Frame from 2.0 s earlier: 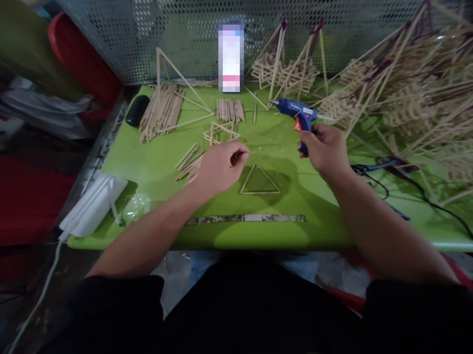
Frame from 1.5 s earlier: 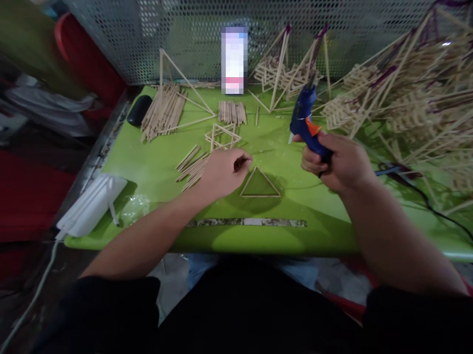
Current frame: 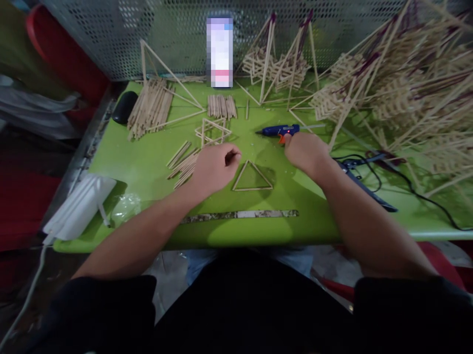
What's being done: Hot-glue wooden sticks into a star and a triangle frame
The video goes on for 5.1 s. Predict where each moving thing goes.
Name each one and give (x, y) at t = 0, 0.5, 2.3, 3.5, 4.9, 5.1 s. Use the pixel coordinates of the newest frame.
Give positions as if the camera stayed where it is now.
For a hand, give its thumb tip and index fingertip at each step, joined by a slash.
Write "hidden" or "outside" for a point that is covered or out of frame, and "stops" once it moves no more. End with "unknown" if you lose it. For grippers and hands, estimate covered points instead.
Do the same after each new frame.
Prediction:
blue hot glue gun: (285, 132) (298, 121) (392, 61) (444, 48) hidden (310, 122)
left hand: (237, 157)/(241, 161) (236, 156)/(240, 161) (222, 118)/(226, 126) (233, 152)/(235, 158) (226, 144)/(228, 150) (232, 156)/(234, 160)
right hand: (285, 134)/(290, 148) (298, 129)/(300, 141) (410, 63)/(364, 107) (382, 64)/(389, 69) unknown

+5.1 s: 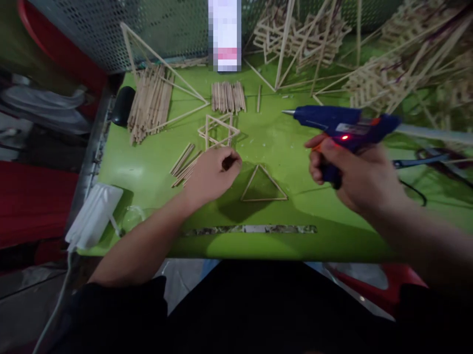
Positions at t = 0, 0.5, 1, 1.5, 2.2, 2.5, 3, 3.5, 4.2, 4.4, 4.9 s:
blue hot glue gun: (346, 129) (313, 158) (308, 160) (306, 163) stops
left hand: (240, 163)/(242, 167) (248, 174)/(247, 177) (249, 175)/(249, 178) (249, 174)/(252, 175) (249, 174)/(253, 176) (249, 175)/(253, 176) (239, 192)/(252, 178) stops
right hand: (318, 137)/(310, 147) (298, 165)/(292, 170) (296, 170)/(294, 179) (293, 174)/(294, 181) stops

